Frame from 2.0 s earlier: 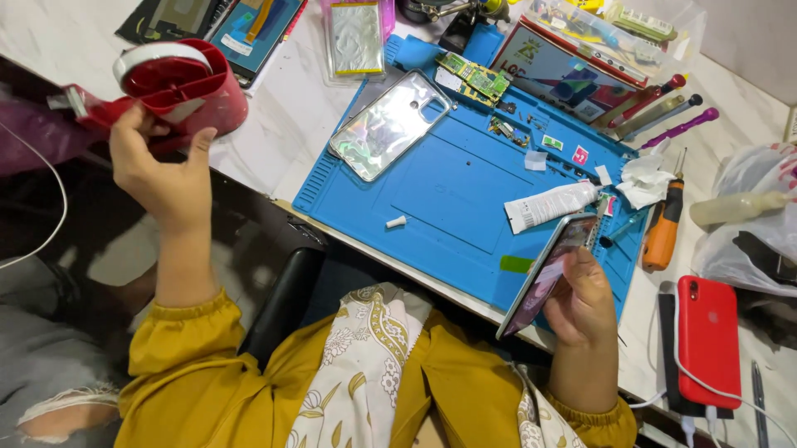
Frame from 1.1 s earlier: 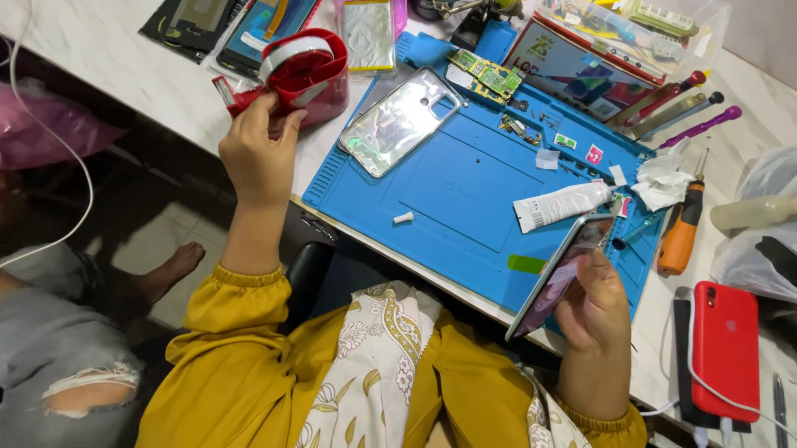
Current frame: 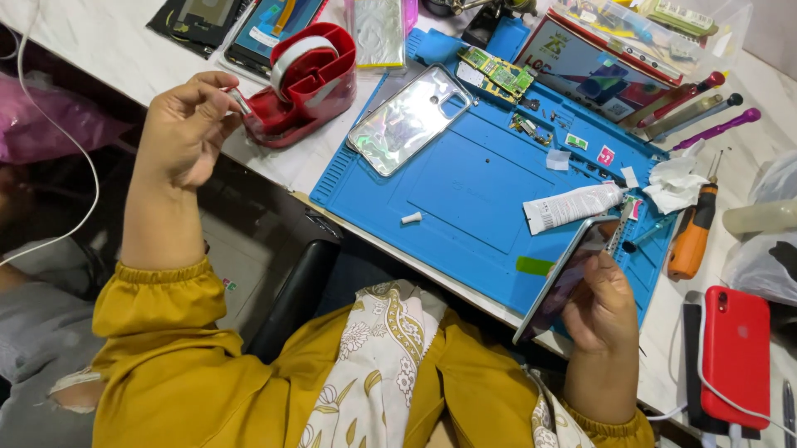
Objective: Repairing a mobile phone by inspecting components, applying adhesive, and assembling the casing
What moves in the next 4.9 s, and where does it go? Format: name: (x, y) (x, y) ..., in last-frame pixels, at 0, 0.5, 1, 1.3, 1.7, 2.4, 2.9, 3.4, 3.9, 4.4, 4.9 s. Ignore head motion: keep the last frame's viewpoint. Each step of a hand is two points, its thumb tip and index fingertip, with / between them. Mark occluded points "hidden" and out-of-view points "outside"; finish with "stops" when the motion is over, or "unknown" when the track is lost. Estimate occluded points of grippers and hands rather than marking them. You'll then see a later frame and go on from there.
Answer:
red tape dispenser: (303, 87) (303, 87) (303, 87) (299, 86) (298, 91) (315, 108) (506, 131) (517, 134) stops
mint green Oppo phone: (564, 279) (565, 282) (564, 281) (563, 280) (563, 281) (571, 280) (590, 269) (604, 205) (553, 217) (514, 108) (459, 195)
left hand: (227, 96)/(228, 105) (235, 102)/(235, 105) (261, 147)/(203, 102) (256, 122)/(226, 95) (277, 149)/(240, 106) (352, 173)/(330, 162) (509, 205)/(505, 187) (578, 181)/(623, 78) (556, 197)/(562, 159) (511, 55)/(497, 47) (447, 145)/(451, 133)
right hand: (592, 261)/(576, 258) (593, 264)/(589, 262) (597, 260)/(582, 262) (591, 263)/(588, 260) (587, 262)/(582, 256) (602, 252)/(592, 252) (625, 240)/(614, 236) (635, 155)/(632, 118) (564, 184)/(568, 134) (543, 168)/(538, 165) (532, 193)/(525, 201)

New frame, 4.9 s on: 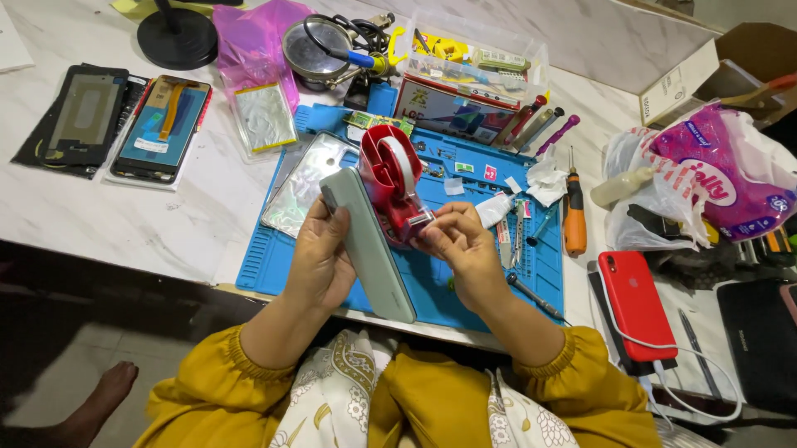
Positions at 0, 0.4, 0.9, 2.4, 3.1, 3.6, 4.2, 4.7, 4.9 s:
mint green Oppo phone: (367, 245) (392, 271) (404, 286) (406, 356) (374, 308) (366, 300) (391, 282) stops
left hand: (343, 206)/(345, 194) (377, 226)/(376, 215) (403, 256)/(392, 241) (414, 318)/(452, 289) (345, 329)/(382, 310) (351, 329)/(402, 242) (410, 314)/(382, 225) (417, 321)/(385, 234) (415, 320)/(381, 240)
right hand: (430, 225)/(427, 233) (425, 229)/(426, 245) (453, 256)/(464, 274) (426, 317)/(446, 271) (425, 227)/(420, 235) (424, 231)/(426, 243) (449, 280)/(448, 242) (436, 276)/(446, 215) (428, 283)/(447, 213)

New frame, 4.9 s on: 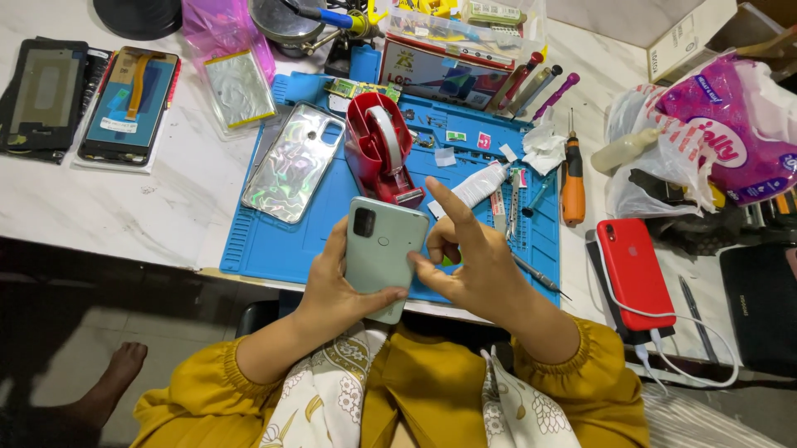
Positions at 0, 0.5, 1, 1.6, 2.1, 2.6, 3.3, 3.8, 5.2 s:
mint green Oppo phone: (382, 259) (387, 286) (389, 311) (344, 275) (335, 252) (348, 247) (366, 244) (369, 245) (385, 289)
left hand: (404, 296)/(365, 214) (396, 327)/(395, 228) (385, 351)/(415, 241) (318, 296)/(387, 208) (318, 259)/(353, 186) (352, 254)/(339, 194) (372, 255)/(335, 194) (396, 274)/(337, 196) (384, 329)/(373, 213)
right hand: (415, 258)/(431, 184) (413, 288)/(413, 236) (402, 309)/(439, 261) (401, 182)/(401, 192) (406, 218)/(400, 220) (419, 226)/(417, 250) (397, 271)/(411, 277) (402, 267)/(418, 272) (386, 298)/(411, 255)

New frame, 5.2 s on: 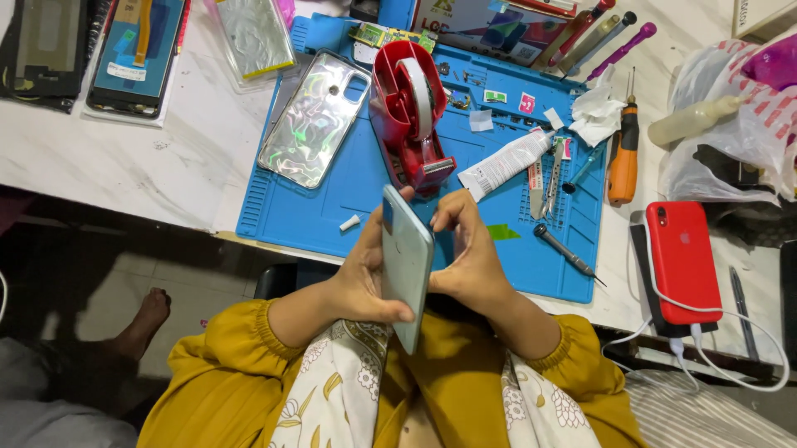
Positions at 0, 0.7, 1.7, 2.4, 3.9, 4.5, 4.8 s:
red tape dispenser: (408, 115) (408, 115) (424, 119) (420, 111) (402, 81) stops
mint green Oppo phone: (406, 266) (391, 263) (347, 169) (327, 105) (414, 138) (417, 141) (422, 143)
left hand: (402, 310)/(396, 182) (373, 294)/(427, 187) (348, 199)/(323, 137) (356, 151)/(281, 88) (416, 183)/(378, 95) (422, 187)/(380, 98) (427, 186)/(387, 97)
right hand: (406, 277)/(436, 230) (431, 311)/(436, 197) (470, 170)/(464, 146) (477, 150)/(471, 169) (483, 203)/(523, 125) (461, 215)/(499, 141) (443, 226)/(497, 139)

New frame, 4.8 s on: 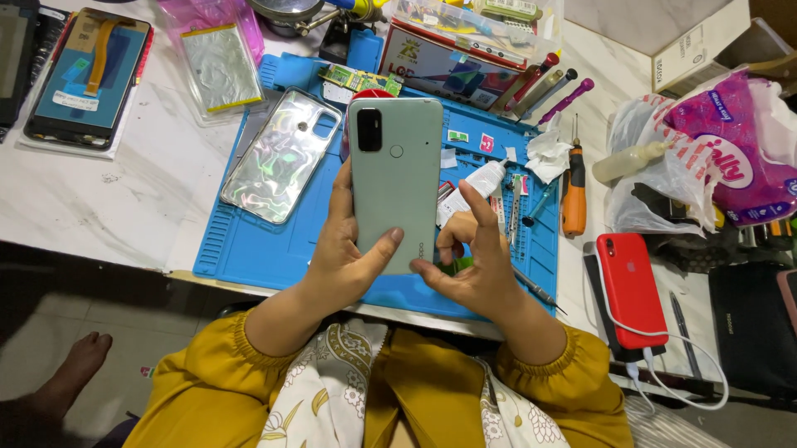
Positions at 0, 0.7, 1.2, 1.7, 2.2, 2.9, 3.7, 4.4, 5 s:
mint green Oppo phone: (395, 185) (383, 185) (390, 209) (434, 247) (405, 201) (411, 245) (366, 197) (376, 206) (384, 208)
left hand: (400, 227)/(360, 142) (398, 227)/(349, 145) (399, 253)/(350, 171) (417, 295)/(393, 199) (396, 315)/(384, 216) (398, 243)/(403, 177) (354, 200)/(333, 152) (373, 196)/(372, 172) (379, 213)/(366, 166)
right hand: (416, 265)/(465, 183) (426, 260)/(430, 269) (422, 288)/(424, 288) (396, 300)/(371, 273) (480, 225)/(473, 202) (494, 176)/(477, 163) (451, 192)/(447, 199) (441, 197)/(450, 210) (489, 240)/(492, 252)

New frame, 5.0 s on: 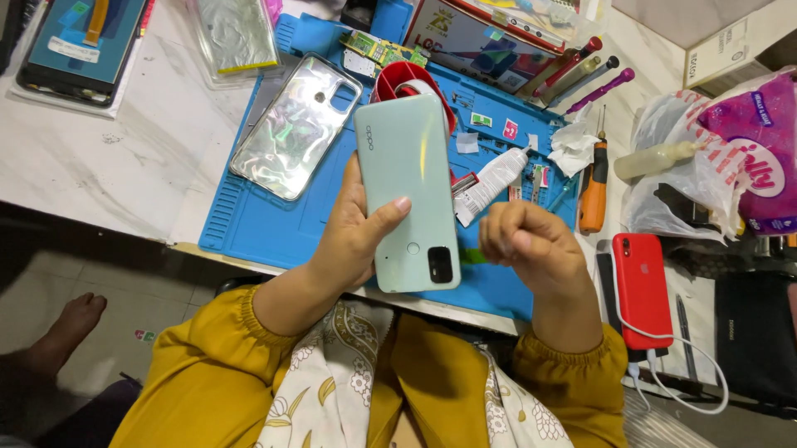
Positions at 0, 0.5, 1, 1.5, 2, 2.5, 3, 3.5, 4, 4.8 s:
mint green Oppo phone: (407, 194) (416, 198) (417, 198) (421, 202) (391, 193) (384, 221) (386, 240) (426, 262) (379, 168) (390, 173)
left hand: (403, 199)/(391, 147) (412, 208)/(402, 150) (414, 209)/(405, 149) (429, 221)/(411, 157) (433, 234)/(365, 137) (418, 274)/(358, 175) (410, 302)/(366, 206) (427, 323)/(406, 216) (371, 178)/(347, 134) (382, 178)/(361, 129)
right hand: (515, 236)/(517, 249) (474, 264)/(484, 278) (465, 263)/(484, 272) (446, 277)/(472, 275) (485, 271)/(454, 238) (445, 284)/(448, 286) (439, 300)/(445, 300) (408, 306)/(405, 290) (497, 163)/(486, 154) (465, 196)/(467, 210)

